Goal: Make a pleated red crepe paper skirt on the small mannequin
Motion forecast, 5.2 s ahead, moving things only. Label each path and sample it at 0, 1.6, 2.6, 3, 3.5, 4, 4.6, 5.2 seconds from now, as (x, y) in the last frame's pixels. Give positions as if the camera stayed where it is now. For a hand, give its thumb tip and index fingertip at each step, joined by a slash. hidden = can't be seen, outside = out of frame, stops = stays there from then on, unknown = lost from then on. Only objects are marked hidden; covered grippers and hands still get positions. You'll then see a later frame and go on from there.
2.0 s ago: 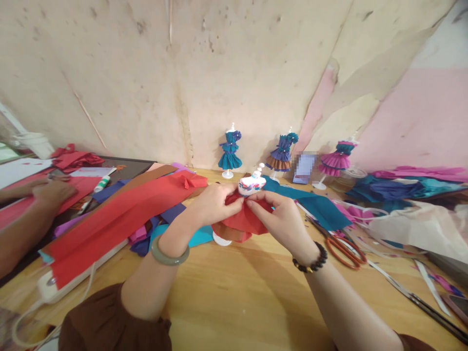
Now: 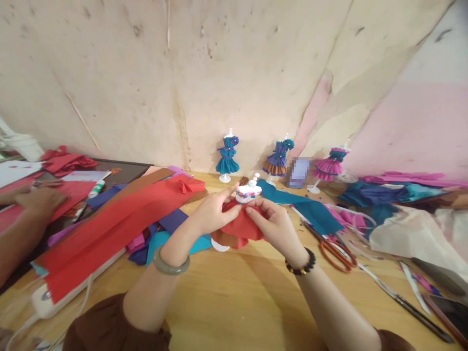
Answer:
small white mannequin with red and brown pleated skirt: (240, 220) hidden (207, 209) (209, 206) (211, 204) stops
small black-handled snips: (417, 313) hidden (225, 211) (227, 220) (226, 213) (230, 210) stops

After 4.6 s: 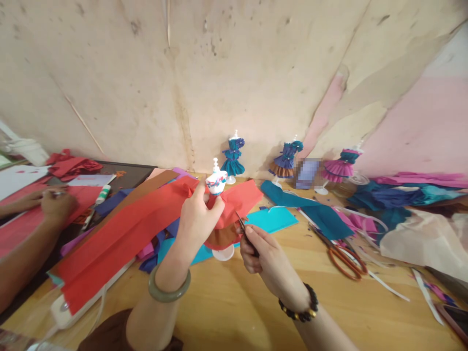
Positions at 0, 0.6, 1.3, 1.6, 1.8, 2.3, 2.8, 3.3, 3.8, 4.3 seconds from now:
small white mannequin with red and brown pleated skirt: (222, 214) (221, 213) (224, 215) (225, 214) (226, 215) (229, 217) (228, 220) stops
left hand: (218, 198)/(217, 183) (218, 197)/(215, 184) (222, 200)/(218, 181) (223, 200)/(218, 180) (223, 200)/(219, 182) (225, 202)/(220, 179) (225, 202)/(216, 177) (225, 204)/(216, 177) (227, 204)/(218, 179) (229, 206)/(221, 180)
right hand: (244, 225)/(244, 238) (245, 224)/(243, 236) (245, 221)/(245, 235) (246, 221)/(246, 236) (246, 221)/(246, 236) (247, 221)/(253, 240) (245, 219)/(251, 239) (245, 218)/(250, 239) (246, 218)/(252, 238) (248, 220)/(248, 235)

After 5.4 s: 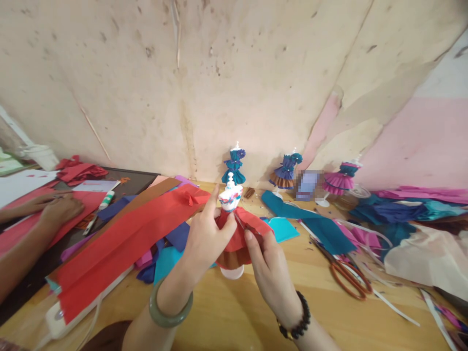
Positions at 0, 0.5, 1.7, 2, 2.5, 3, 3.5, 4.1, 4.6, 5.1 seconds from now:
small white mannequin with red and brown pleated skirt: (233, 233) (234, 234) (233, 236) (230, 233) (226, 233) (232, 236) (243, 251) (245, 250) (249, 254) (277, 266)
small black-handled snips: hidden (249, 232) (255, 230) (284, 245) (317, 268) (321, 270) (327, 271) stops
small red crepe paper offcut: hidden hidden (262, 228) (276, 252) (329, 282) stops
left hand: (230, 215)/(221, 187) (232, 215)/(221, 186) (232, 214)/(225, 190) (229, 213)/(231, 195) (229, 210)/(229, 194) (234, 213)/(234, 197) (245, 232)/(243, 198) (245, 236)/(242, 199) (254, 241)/(246, 200) (251, 230)/(245, 209)

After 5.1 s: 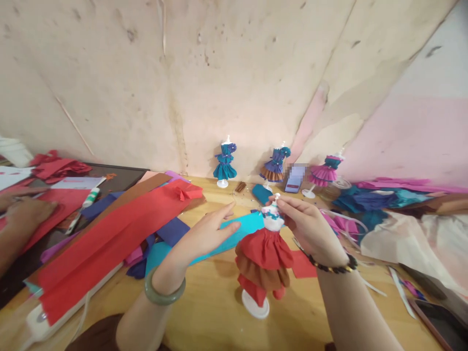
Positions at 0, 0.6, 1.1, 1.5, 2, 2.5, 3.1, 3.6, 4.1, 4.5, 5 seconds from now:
small white mannequin with red and brown pleated skirt: (265, 253) (262, 254) (266, 250) (270, 251) (264, 260) (256, 260) (234, 246) (213, 220) (212, 222) (217, 223) (221, 225)
left hand: (240, 222)/(235, 202) (249, 245)/(261, 221) (252, 233)/(262, 234) (248, 240)/(268, 242) (265, 247)/(267, 234) (249, 219)/(245, 208) (237, 209)/(224, 183) (205, 193)/(196, 173) (207, 195)/(200, 176) (213, 200)/(206, 179) (221, 201)/(213, 182)
right hand: (275, 202)/(269, 201) (280, 196)/(275, 199) (290, 194)/(283, 196) (293, 194)/(285, 196) (284, 197)/(275, 199) (264, 198)/(258, 202) (237, 191)/(232, 191) (227, 213)/(223, 198) (221, 216)/(219, 202) (218, 218)/(217, 202) (218, 216)/(214, 205)

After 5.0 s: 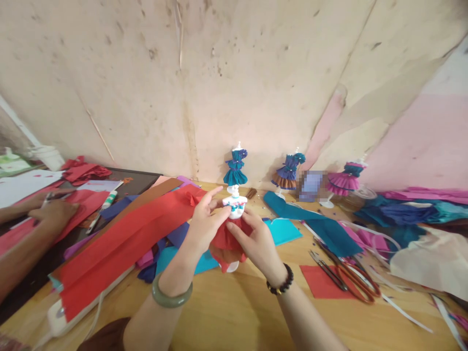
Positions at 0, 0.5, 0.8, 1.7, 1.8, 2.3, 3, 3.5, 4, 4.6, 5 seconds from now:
small white mannequin with red and brown pleated skirt: (232, 232) (243, 234) (261, 219) (267, 217) (269, 216) (268, 216) (248, 225) (244, 227) (245, 229) (250, 226) (266, 214)
left hand: (231, 207)/(223, 187) (236, 209)/(222, 185) (235, 221)/(242, 207) (239, 217)/(250, 220) (242, 219)/(252, 217) (242, 217)/(247, 222) (241, 222)/(247, 208) (238, 221)/(248, 213) (238, 221)/(250, 214) (236, 214)/(230, 196) (232, 218)/(228, 213)
right hand: (229, 222)/(225, 211) (241, 215)/(240, 214) (267, 201)/(266, 209) (281, 197)/(277, 208) (285, 196)/(280, 207) (283, 195)/(277, 206) (244, 211)/(244, 210) (243, 220)/(241, 206) (248, 218)/(243, 209) (254, 212)/(252, 208) (277, 200)/(276, 205)

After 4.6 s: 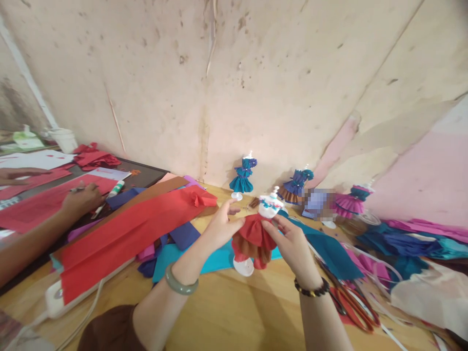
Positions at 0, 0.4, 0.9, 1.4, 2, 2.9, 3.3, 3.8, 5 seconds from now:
small white mannequin with red and brown pleated skirt: (257, 233) (273, 223) (255, 224) (252, 227) (251, 225) (251, 225) (254, 201) (247, 201) (250, 203)
left hand: (243, 219)/(239, 201) (238, 223)/(234, 217) (244, 244)/(238, 253) (244, 250)/(241, 246) (247, 249)/(240, 252) (232, 234)/(232, 235) (222, 225)/(221, 229) (220, 223)/(221, 229) (228, 228)/(226, 233)
right hand: (264, 220)/(260, 216) (286, 211)/(283, 216) (263, 215)/(264, 217) (261, 217)/(263, 217) (261, 216)/(261, 218) (261, 215)/(261, 221) (262, 193)/(263, 202) (254, 193)/(253, 195) (260, 259)/(257, 256)

